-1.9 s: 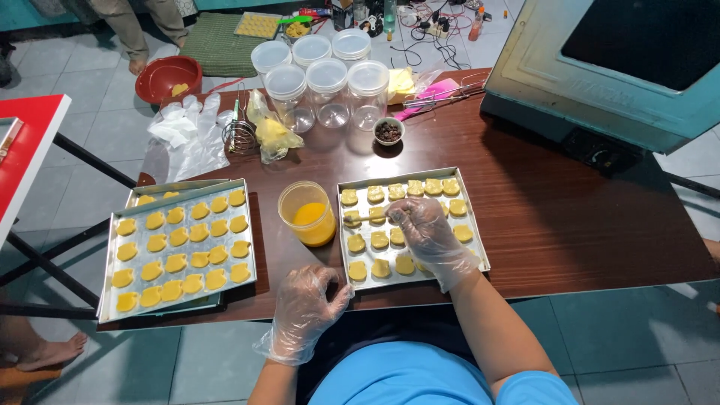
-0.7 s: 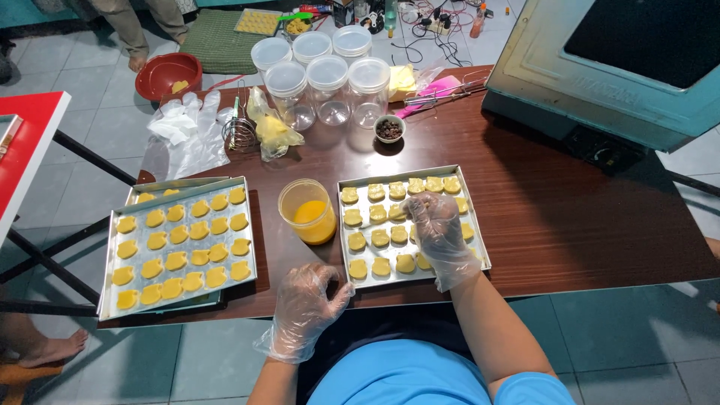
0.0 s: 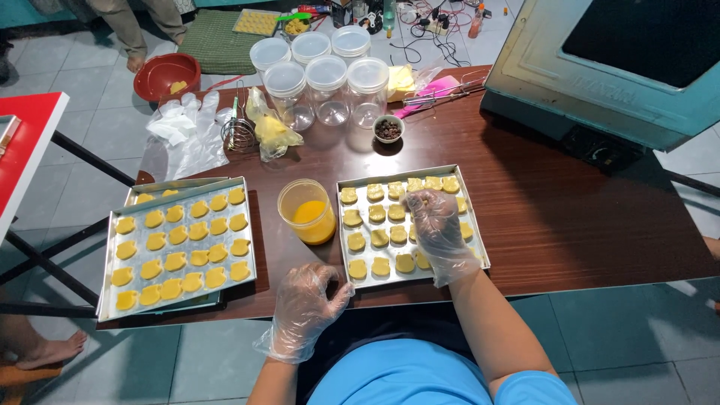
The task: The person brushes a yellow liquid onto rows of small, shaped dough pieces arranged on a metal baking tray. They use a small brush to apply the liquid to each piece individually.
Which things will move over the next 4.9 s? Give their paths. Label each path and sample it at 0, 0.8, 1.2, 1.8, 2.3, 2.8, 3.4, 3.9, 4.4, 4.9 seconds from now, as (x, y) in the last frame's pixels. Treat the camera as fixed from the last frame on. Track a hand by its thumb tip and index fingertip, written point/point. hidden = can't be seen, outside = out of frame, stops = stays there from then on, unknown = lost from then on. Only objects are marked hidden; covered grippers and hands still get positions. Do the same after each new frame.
small wooden-handled brush: (394, 202) (388, 202) (385, 216) (387, 206) (407, 202) (411, 198) (415, 208) (419, 206) (418, 206) (412, 208)
right hand: (410, 195)/(404, 202) (400, 202)/(392, 202) (400, 209)/(391, 212) (408, 204)/(402, 209) (431, 199)/(420, 198) (427, 195)/(421, 196) (435, 195)/(426, 200) (441, 191)/(431, 199) (443, 192)/(430, 203) (435, 192)/(425, 202)

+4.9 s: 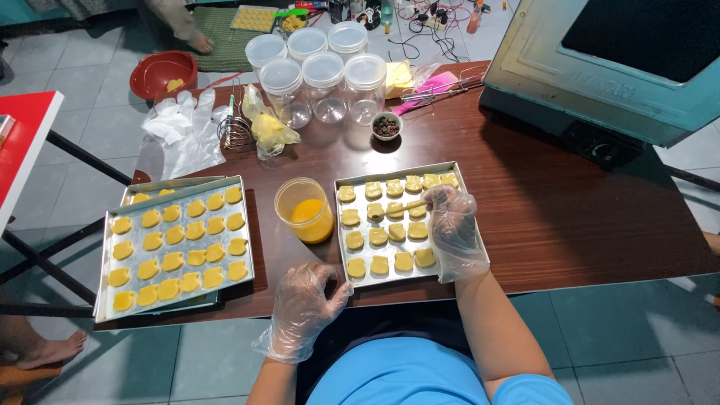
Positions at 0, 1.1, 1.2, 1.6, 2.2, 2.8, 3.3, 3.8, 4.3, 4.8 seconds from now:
small wooden-handled brush: (411, 206) (419, 198) (415, 209) (432, 207) (435, 198) (438, 205) (448, 194) (448, 201) (456, 194) (466, 201)
right hand: (434, 190)/(424, 200) (440, 189)/(430, 195) (431, 191)/(427, 202) (452, 189)/(442, 202) (465, 186)/(451, 194) (469, 186)/(454, 198) (479, 188)/(462, 191) (475, 185)/(462, 196) (489, 185)/(470, 192) (495, 188)/(479, 201)

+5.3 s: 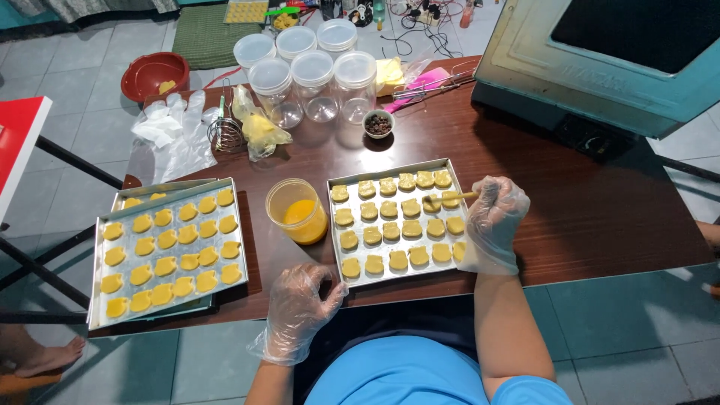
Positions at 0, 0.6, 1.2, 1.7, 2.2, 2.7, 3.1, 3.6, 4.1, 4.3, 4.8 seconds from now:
small wooden-handled brush: (464, 195) (468, 196) (489, 188) (482, 199) (490, 187) (492, 194) (485, 173) (468, 156) (474, 161) (470, 169) (473, 175)
right hand: (493, 181)/(478, 189) (497, 184)/(482, 192) (523, 181)/(506, 185) (511, 186)/(494, 195) (516, 184)/(501, 184) (520, 190)/(503, 192) (505, 169)/(495, 166) (464, 141)/(466, 149) (481, 149)/(476, 152) (479, 155)/(472, 163) (482, 159)/(474, 169)

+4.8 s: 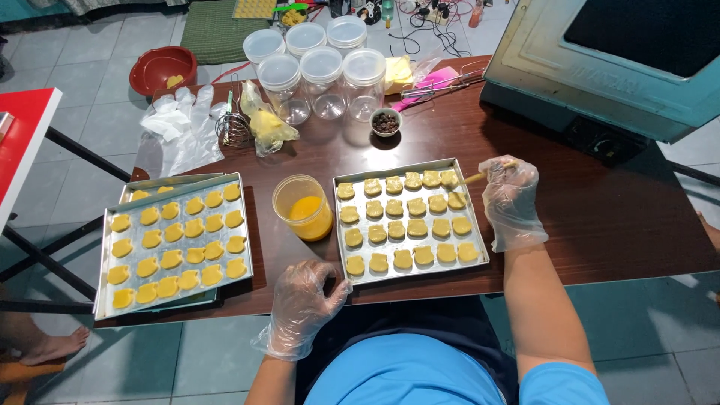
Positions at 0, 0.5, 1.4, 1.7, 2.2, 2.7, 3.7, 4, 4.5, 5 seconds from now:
right hand: (489, 160)/(481, 169) (490, 155)/(481, 167) (483, 158)/(475, 168) (487, 159)/(477, 171) (506, 162)/(491, 167) (508, 161)/(492, 168) (509, 160)/(493, 168) (509, 161)/(492, 168) (502, 157)/(489, 163) (504, 157)/(488, 164)

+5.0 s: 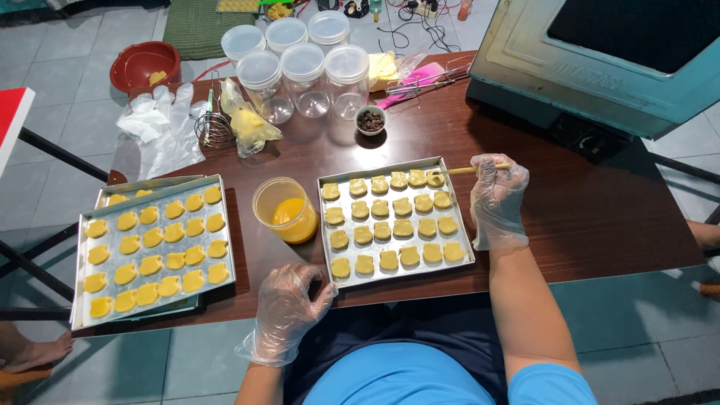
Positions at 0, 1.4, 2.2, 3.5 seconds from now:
small wooden-handled brush: (471, 170) (471, 169) (450, 169) (450, 173)
right hand: (488, 156)/(473, 162) (485, 156)/(472, 162) (455, 162)/(452, 165) (461, 160)/(454, 168)

